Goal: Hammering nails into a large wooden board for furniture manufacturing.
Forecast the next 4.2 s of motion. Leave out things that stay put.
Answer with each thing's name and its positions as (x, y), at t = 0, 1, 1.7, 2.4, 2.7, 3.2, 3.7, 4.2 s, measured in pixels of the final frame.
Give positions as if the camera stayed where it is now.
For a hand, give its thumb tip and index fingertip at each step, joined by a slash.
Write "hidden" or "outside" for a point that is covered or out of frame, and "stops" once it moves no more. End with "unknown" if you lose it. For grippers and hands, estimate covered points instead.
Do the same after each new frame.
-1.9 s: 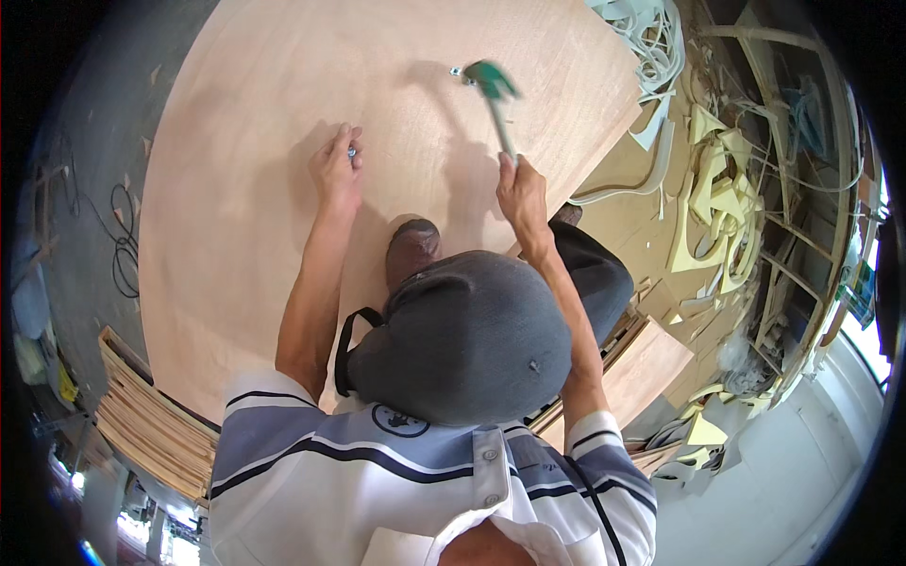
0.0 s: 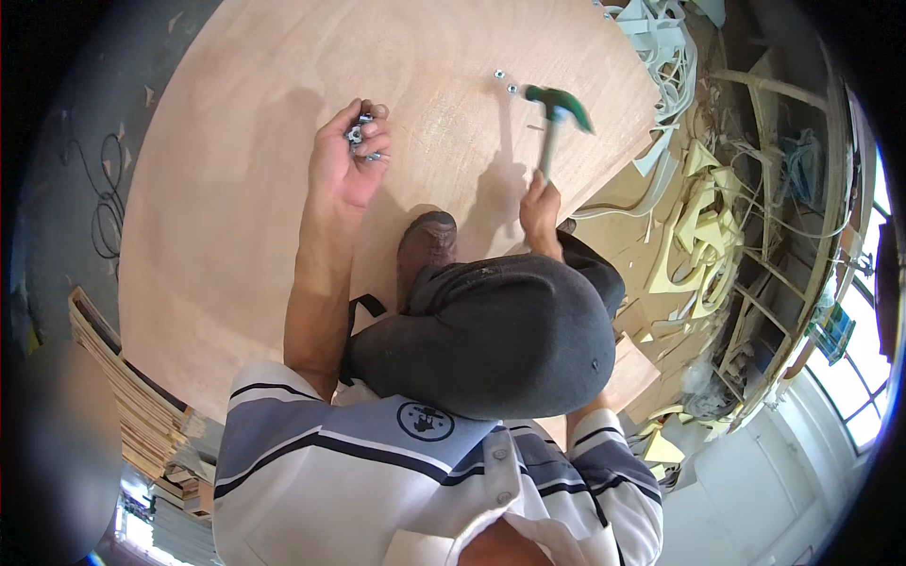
green claw hammer: (551, 130) (566, 133) (574, 145) (625, 221) (646, 260) (642, 275) (497, 344) (239, 354)
handful of metal T-nuts: (361, 136) (390, 148) (464, 155) (690, 527) outside outside (368, 557) (309, 460)
left hand: (368, 101)/(377, 106) (397, 119)/(410, 117) (462, 120)/(502, 118) (701, 526)/(718, 509) outside outside (351, 557)/(347, 553) (296, 460)/(294, 455)
right hand: (568, 178)/(563, 182) (555, 182)/(548, 195) (593, 187)/(603, 208) unknown

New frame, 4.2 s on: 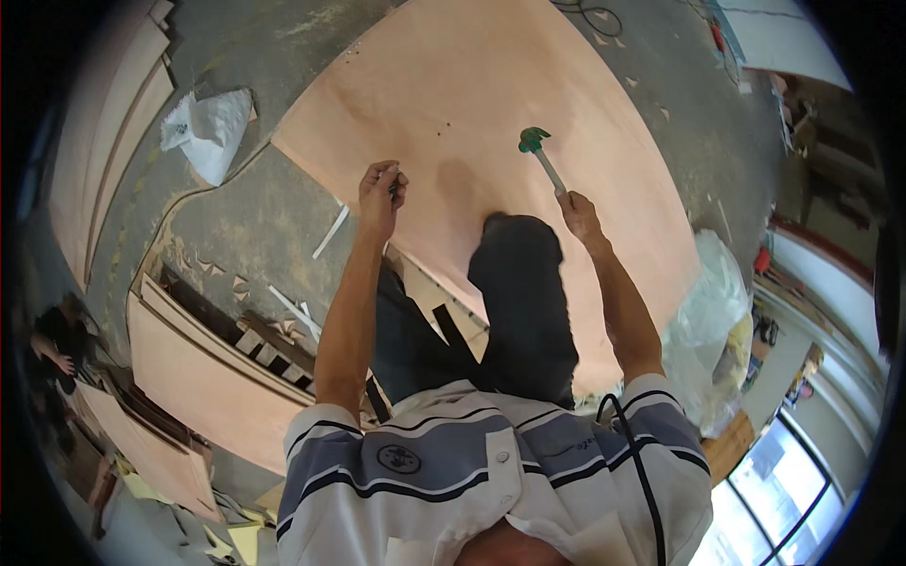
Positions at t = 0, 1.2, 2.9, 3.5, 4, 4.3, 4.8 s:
green claw hammer: (544, 160) (519, 143) (604, 31) (586, 62) (536, 112) (546, 153) (544, 159)
handful of metal T-nuts: (392, 185) (424, 127) (331, 229) (354, 222) (397, 200) (421, 165) (420, 150)
silver T-nut: hidden hidden hidden hidden hidden (438, 153) (442, 134)
left hand: (395, 166)/(399, 163) (440, 121)/(437, 121) (314, 221)/(320, 208) (344, 214)/(347, 193) (392, 181)/(394, 181) (419, 145)/(420, 145) (426, 130)/(425, 133)
right hand: (559, 192)/(568, 213) (530, 172)/(534, 176) (574, 19)/(550, 26) (584, 61)/(547, 73) (544, 152)/(539, 168) (557, 183)/(556, 196) (553, 189)/(552, 203)

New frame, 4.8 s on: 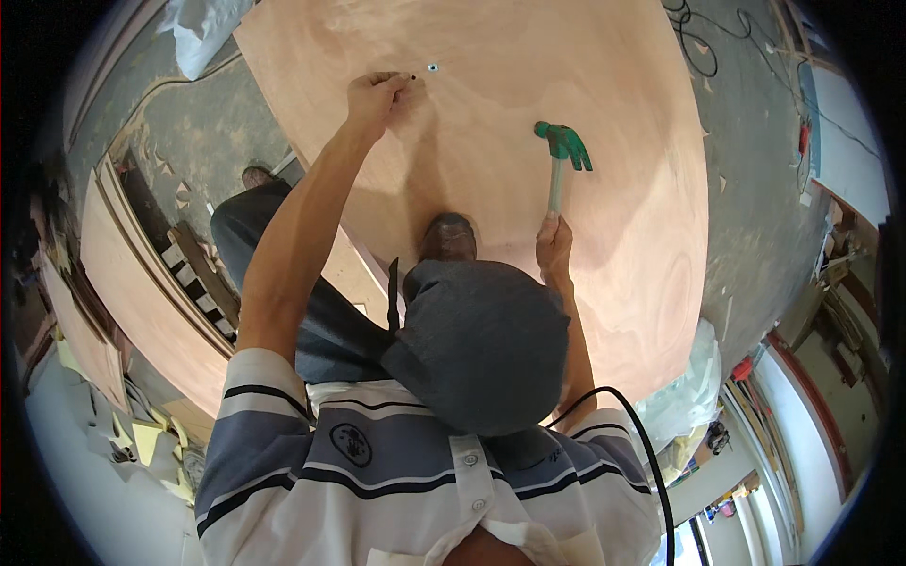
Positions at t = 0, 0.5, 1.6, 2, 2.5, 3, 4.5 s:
green claw hammer: (558, 168) (557, 168) (443, 91) (775, 42) hidden (521, 54) outside
handful of metal T-nuts: (385, 97) (393, 79) (271, 164) (214, 200) (220, 187) (278, 169) outside
left hand: (406, 74)/(406, 78) (411, 76)/(410, 75) (265, 138)/(275, 135) (206, 180)/(216, 160) (208, 163)/(214, 152) (270, 145)/(274, 139) outside
right hand: (553, 212)/(545, 228) (548, 214)/(540, 226) (473, 135)/(487, 152) (593, 69)/(543, 65) unknown

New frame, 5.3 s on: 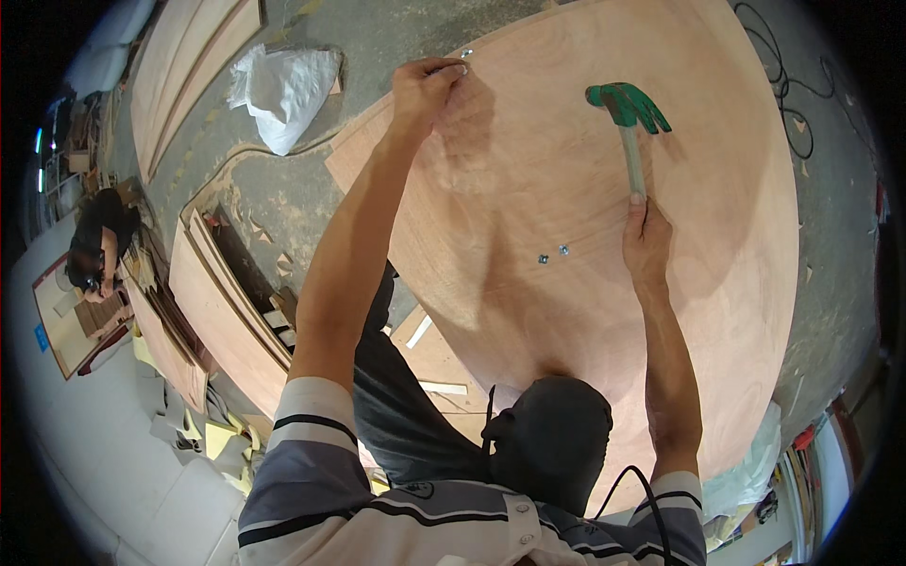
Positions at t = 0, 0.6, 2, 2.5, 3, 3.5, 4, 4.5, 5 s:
green claw hammer: (628, 136) (631, 134) (487, 64) (491, 85) (616, 106) (593, 109) stops
handful of metal T-nuts: (432, 71) hidden hidden hidden (453, 204) (442, 154) (416, 105) (420, 102) (424, 100)
silver T-nut: hidden hidden hidden hidden hidden hidden (430, 104) (433, 81) (445, 95)
left hand: (462, 67)/(466, 63) (460, 64)/(459, 62) (463, 199)/(467, 215) (460, 190)/(463, 210) (448, 187)/(463, 194) (442, 123)/(458, 122) (434, 100)/(442, 96) (431, 78)/(439, 76) (435, 102)/(438, 82)
right hand: (637, 194)/(636, 214) (636, 193)/(634, 209) (551, 110)/(565, 133) (550, 125)/(565, 138) (627, 170)/(626, 186) (610, 173)/(619, 186) stops

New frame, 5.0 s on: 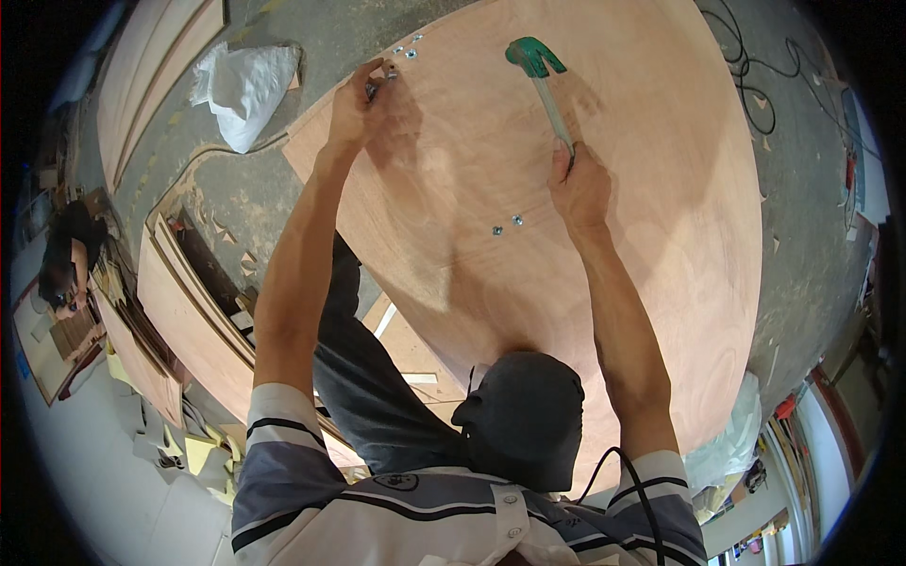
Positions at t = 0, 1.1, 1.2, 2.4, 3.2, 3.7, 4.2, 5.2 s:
green claw hammer: (541, 85) (541, 85) (541, 85) (410, 76) outside (396, 84) (405, 72) (558, 183)
handful of metal T-nuts: (375, 85) hidden hidden hidden hidden hidden hidden (244, 88)
silver T-nut: (391, 72) (389, 67) (389, 68) hidden (361, 90) (361, 90) (361, 90) hidden
left hand: (386, 87)/(389, 67) (386, 63)/(382, 73) (387, 63)/(383, 74) (406, 186)/(416, 208) (407, 191)/(418, 212) (409, 188)/(421, 207) (414, 186)/(419, 204) (221, 101)/(225, 97)
right hand: (558, 148)/(569, 157) (556, 146)/(568, 155) (557, 146)/(568, 156) (456, 126)/(476, 139) (426, 32)/(460, 57) (439, 114)/(459, 122) (457, 112)/(463, 100) (567, 234)/(579, 273)

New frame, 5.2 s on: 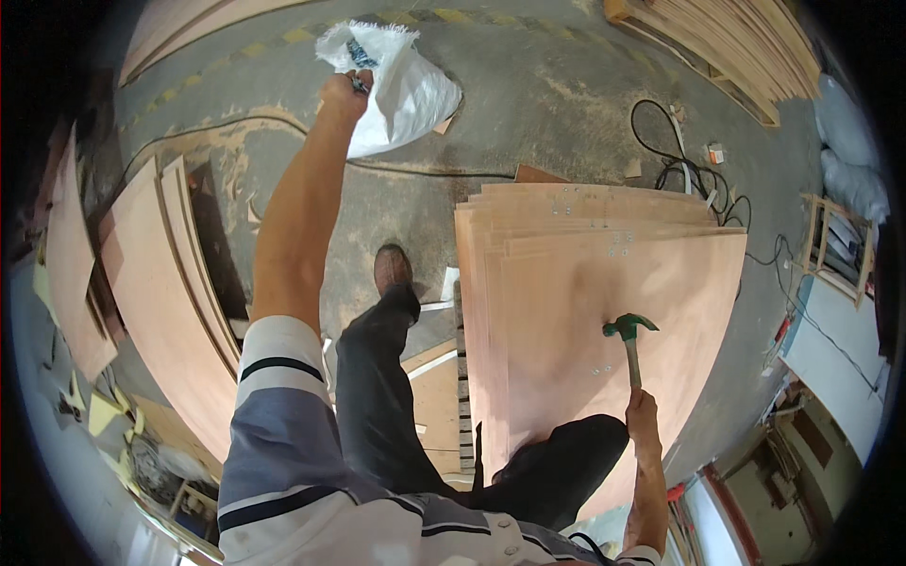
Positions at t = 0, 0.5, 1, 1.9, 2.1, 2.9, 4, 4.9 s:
green claw hammer: (630, 347) (610, 328) (514, 277) outside hidden outside hidden hidden
left hand: (322, 78)/(330, 76) (319, 248)/(318, 252) (136, 349)/(146, 351) (136, 303)/(140, 319) (152, 22)/(148, 38) unknown
right hand: (631, 380)/(626, 398) (608, 358)/(608, 376) (505, 290)/(503, 311) outside unknown

